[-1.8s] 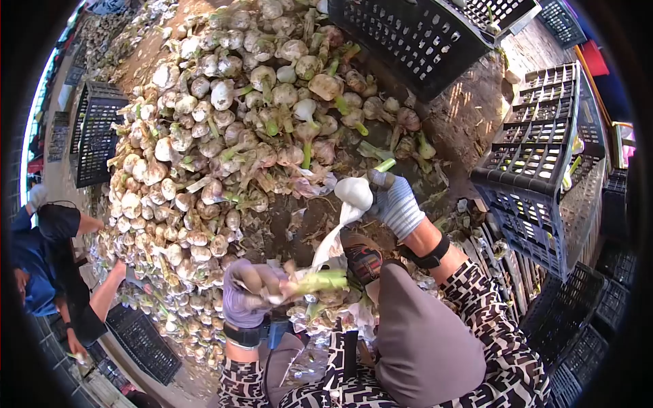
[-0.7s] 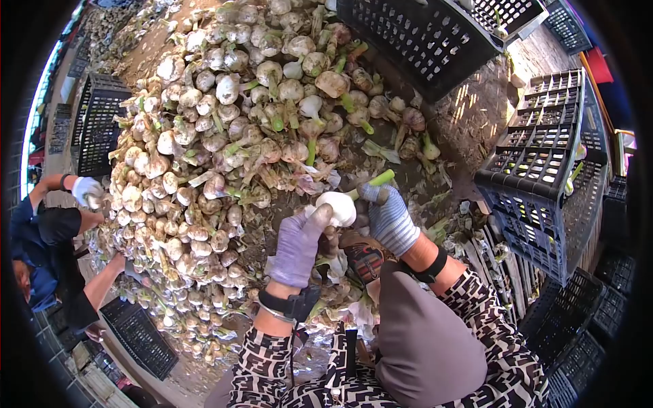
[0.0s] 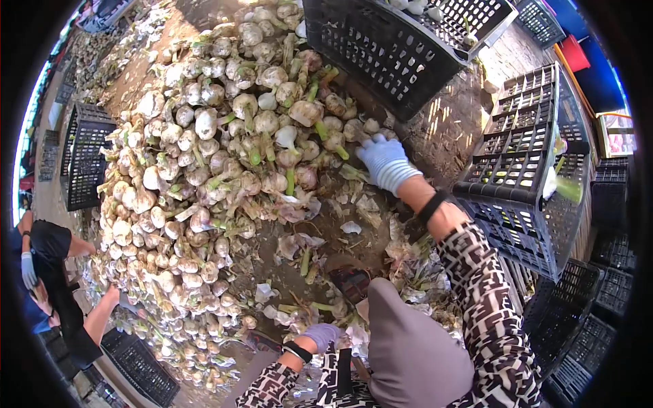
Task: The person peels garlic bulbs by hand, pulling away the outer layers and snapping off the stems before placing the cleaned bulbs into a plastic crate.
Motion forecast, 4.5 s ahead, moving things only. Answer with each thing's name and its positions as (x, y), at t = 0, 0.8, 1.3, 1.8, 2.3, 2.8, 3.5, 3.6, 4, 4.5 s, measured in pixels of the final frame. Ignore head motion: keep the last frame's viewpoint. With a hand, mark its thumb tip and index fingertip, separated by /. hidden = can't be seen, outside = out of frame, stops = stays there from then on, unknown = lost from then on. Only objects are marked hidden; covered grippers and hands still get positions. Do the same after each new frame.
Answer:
large garlic bulb with green stem: (353, 178) (304, 232) (300, 241) (299, 240) (298, 240) (291, 244) (286, 251) (292, 242) (325, 238) (313, 228)
left hand: (337, 340)/(342, 332) (321, 249)/(298, 214) (317, 255)/(295, 227) (315, 259)/(292, 226) (308, 251)/(293, 226) (305, 246)/(290, 222) (254, 248)/(304, 234) (274, 247)/(301, 225) (286, 240)/(270, 231) (305, 251)/(296, 226)
right hand: (374, 161)/(364, 153) (327, 217)/(323, 207) (321, 228)/(314, 213) (315, 233)/(310, 219) (323, 235)/(313, 220) (321, 245)/(309, 232) (356, 192)/(342, 164) (350, 211)/(337, 187) (342, 215)/(336, 219) (337, 228)/(330, 220)

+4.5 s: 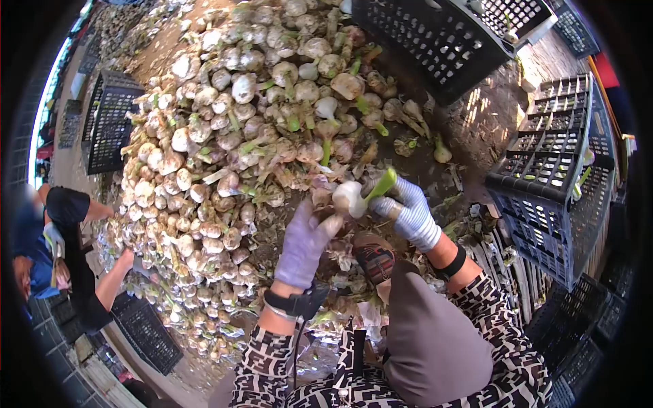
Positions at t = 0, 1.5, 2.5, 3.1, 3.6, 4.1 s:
large garlic bulb with green stem: (349, 199) (621, 218) hidden hidden hidden hidden
garlic bulb with short green stem: (405, 146) (405, 146) (364, 194) (361, 196) (360, 201) (355, 200)
left hand: (341, 220)/(332, 195) (332, 300)/(323, 289) (383, 211)/(362, 175) (374, 210)/(351, 180) (349, 194)/(354, 180) (368, 205)/(351, 186)
right hand: (375, 201)/(368, 192) (601, 248)/(599, 212) (374, 186)/(370, 179) (387, 184)/(378, 169) (385, 197)/(373, 173) (375, 213)/(371, 200)

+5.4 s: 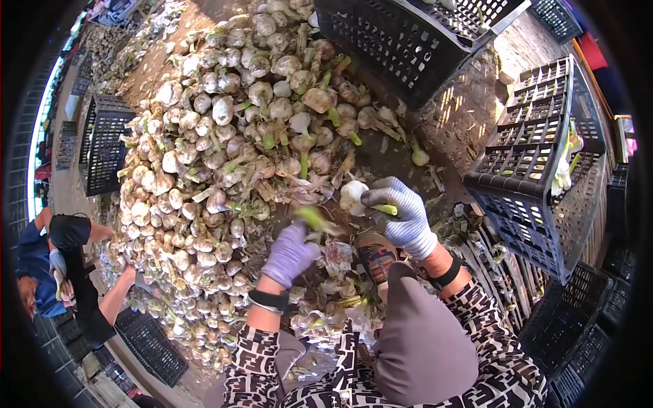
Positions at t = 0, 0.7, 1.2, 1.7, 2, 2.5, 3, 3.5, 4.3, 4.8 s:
garlic bulb with short green stem: (354, 197) (347, 199) (360, 188) (358, 200) (404, 180) hidden hidden hidden hidden hidden
small yellowish garlic bulb: (420, 157) (420, 157) (420, 157) (420, 157) (420, 157) (418, 157) (349, 201) (337, 214) (335, 212) (319, 233)
left hand: (318, 234)/(312, 220) (332, 212)/(334, 206) (326, 218)/(328, 217) (330, 226)/(328, 224) (305, 241)/(297, 228) (345, 284)/(350, 269) (350, 214)/(340, 189) (348, 224)/(334, 201) (339, 213)/(333, 201) (295, 208)/(343, 226)
right hand: (365, 218)/(369, 204) (354, 231)/(358, 212) (383, 196)/(380, 184) (385, 195)/(376, 194) (450, 162)/(425, 149) (404, 165)/(405, 156) (356, 209)/(346, 178) (348, 202)/(348, 176) (353, 217)/(344, 206) (352, 227)/(339, 207)

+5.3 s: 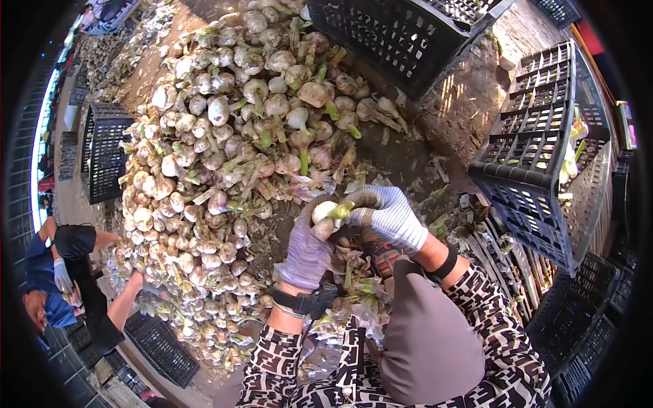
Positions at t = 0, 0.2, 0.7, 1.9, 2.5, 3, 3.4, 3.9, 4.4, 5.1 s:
small yellowish garlic bulb: (326, 215) (335, 221) (339, 212) (549, 163) hidden hidden hidden hidden hidden hidden
garlic bulb with long stem: (367, 109) (367, 109) (367, 109) (367, 109) (367, 109) (319, 192) (332, 210) (331, 211) (318, 206) (315, 229)
left hand: (324, 216)/(334, 203) (322, 218)/(335, 208) (334, 213)/(334, 196) (356, 277)/(351, 261) (330, 231)/(325, 211) (337, 211)/(314, 174) (338, 220)/(339, 198) (337, 221)/(323, 184) (320, 220)/(316, 188) (286, 208)/(332, 213)
right hand: (350, 218)/(345, 209) (354, 213)/(347, 204) (358, 217)/(350, 196) (549, 167)/(542, 120) (382, 139)/(381, 130) (360, 179)/(356, 159) (347, 205)/(342, 202) (337, 183)/(326, 180) (348, 213)/(334, 180) (347, 226)/(339, 211)

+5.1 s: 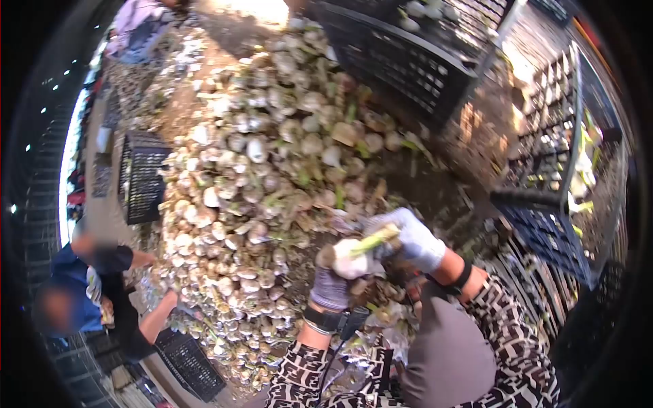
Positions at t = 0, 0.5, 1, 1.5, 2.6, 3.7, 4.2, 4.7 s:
garlic bulb with long stem: (349, 258) (350, 257) (337, 294) (344, 252) (355, 257) (385, 229) (385, 227) outside
left hand: (325, 240)/(364, 244) (341, 261)/(362, 238) (298, 298)/(358, 268) (342, 275)/(349, 228) (348, 276)/(348, 239) (343, 257)/(340, 231) (371, 291)/(381, 285) (369, 313)/(374, 307)
right hand: (377, 255)/(370, 242) (379, 260)/(374, 251) (429, 220)/(406, 226) (367, 256)/(363, 239) (380, 244)/(376, 237) (397, 214)/(392, 218) (395, 216)/(384, 217) (412, 120)/(395, 102)

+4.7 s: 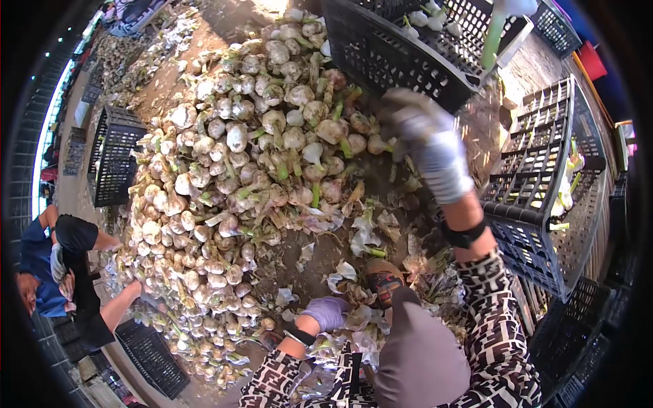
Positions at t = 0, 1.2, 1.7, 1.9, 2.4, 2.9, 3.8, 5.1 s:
round garlic bulb with green stem: (377, 145) (209, 280) (187, 321) (177, 340) (160, 380) (147, 364) (210, 399) (615, 149)
left hand: (341, 316)/(345, 310) (207, 379)/(165, 371) outside outside outside outside outside (320, 372)/(319, 351)
right hand: (410, 125)/(394, 104) (201, 270)/(197, 269) (161, 392)/(138, 364) (180, 390)/(144, 371) outside/(156, 400) outside/(152, 393) outside (594, 163)/(573, 130)

